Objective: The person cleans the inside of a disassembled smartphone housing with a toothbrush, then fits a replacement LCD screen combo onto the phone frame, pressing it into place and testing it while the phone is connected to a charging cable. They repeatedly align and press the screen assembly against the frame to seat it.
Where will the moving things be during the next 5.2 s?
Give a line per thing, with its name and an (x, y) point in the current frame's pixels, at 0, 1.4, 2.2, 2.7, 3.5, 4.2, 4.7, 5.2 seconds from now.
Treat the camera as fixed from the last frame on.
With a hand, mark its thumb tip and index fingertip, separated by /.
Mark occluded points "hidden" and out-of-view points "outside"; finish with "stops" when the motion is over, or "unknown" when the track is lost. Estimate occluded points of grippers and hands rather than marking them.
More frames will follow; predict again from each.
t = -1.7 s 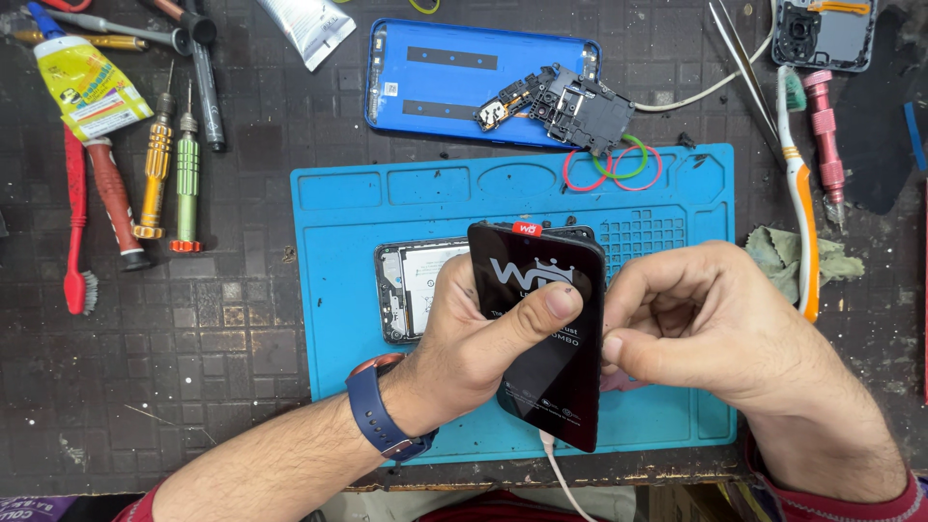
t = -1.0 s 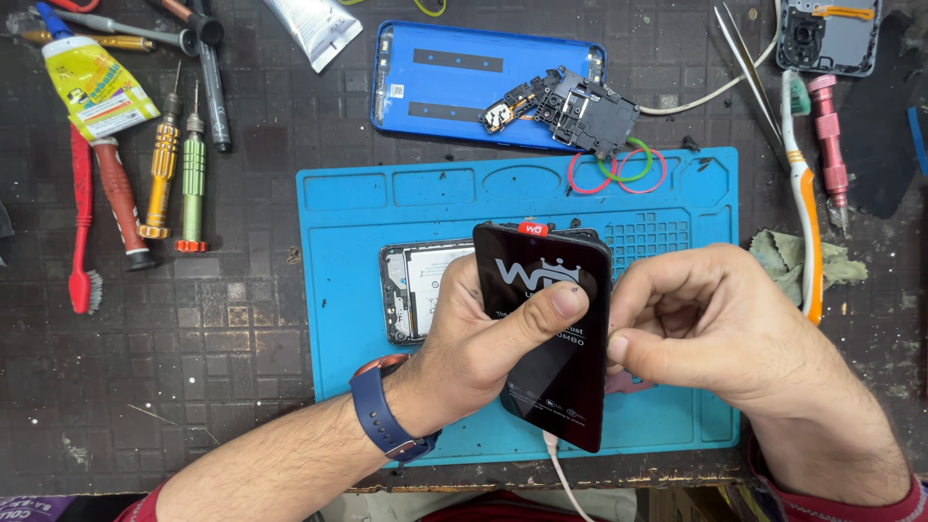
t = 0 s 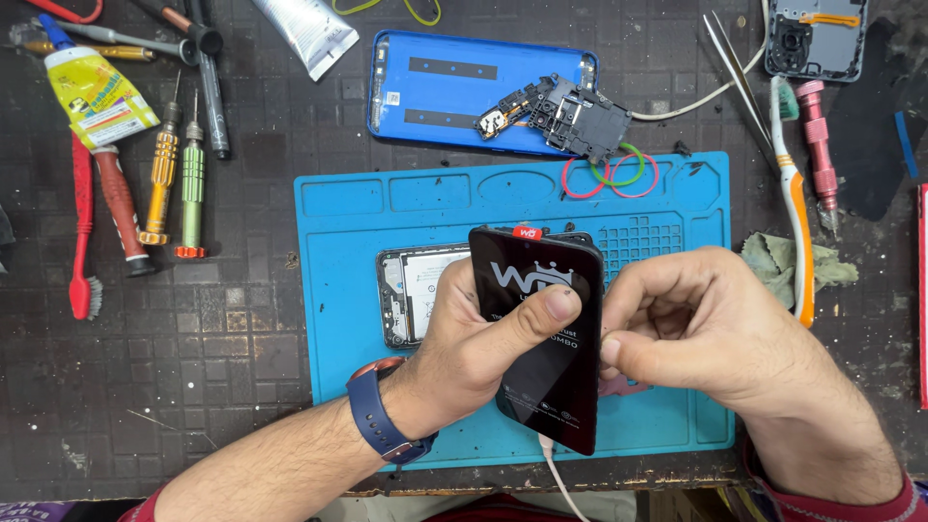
left hand: (562, 300)/(575, 291) (560, 296)/(577, 285) (521, 269)/(563, 290) (517, 268)/(560, 289) (518, 265)/(555, 266) (523, 265)/(560, 266) (515, 262)/(551, 255) (510, 265)/(540, 250)

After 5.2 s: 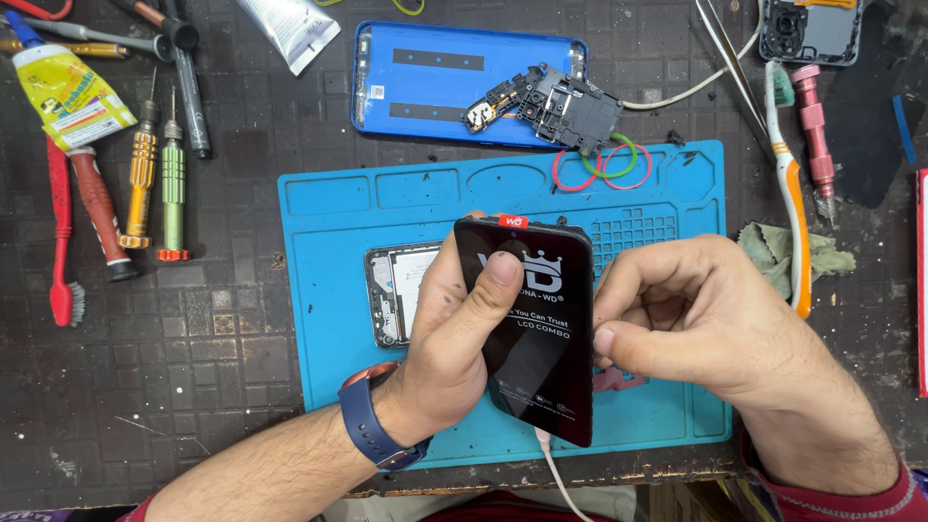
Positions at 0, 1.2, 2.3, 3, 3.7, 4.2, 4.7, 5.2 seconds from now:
smartphone with black WD replacement LCD screen: (529, 331) (453, 366) (455, 367) (450, 367) (454, 365) (466, 363) (539, 327) (545, 296)
left hand: (500, 262)/(531, 246) (414, 211)/(501, 263) (431, 209)/(496, 287) (426, 211)/(496, 277) (420, 213)/(488, 276) (436, 208)/(496, 291) (441, 210)/(538, 237) (525, 246)/(538, 209)
right hand: (603, 342)/(610, 338) (501, 439)/(489, 280) (519, 444)/(487, 291) (530, 444)/(491, 286) (556, 453)/(497, 295) (544, 389)/(536, 298) (580, 372)/(595, 309) (584, 292)/(559, 239)

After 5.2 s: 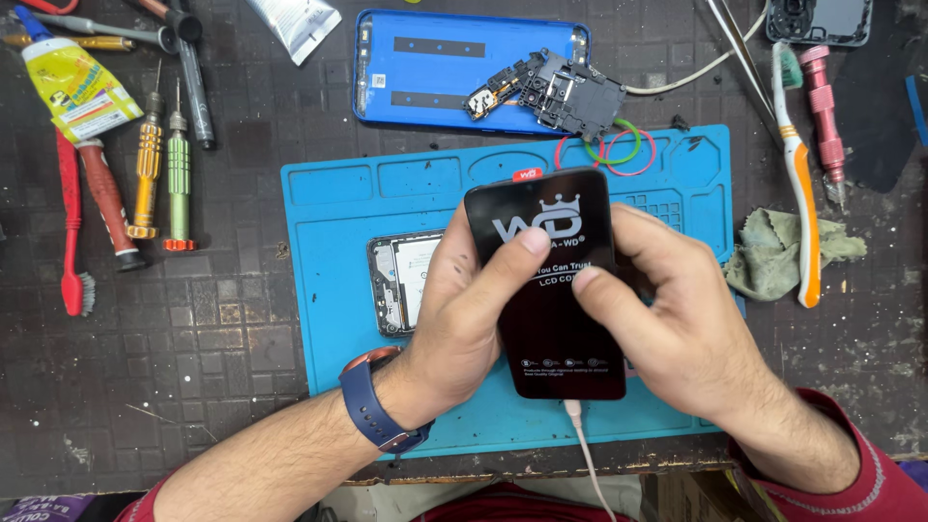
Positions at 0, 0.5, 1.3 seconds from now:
smartphone with black WD replacement LCD screen: (548, 284) (570, 279) (575, 290)
left hand: (527, 233)/(540, 196) (557, 257)/(550, 205) (565, 263)/(552, 229)
right hand: (587, 280)/(563, 227) (616, 263)/(575, 234) (621, 265)/(579, 251)

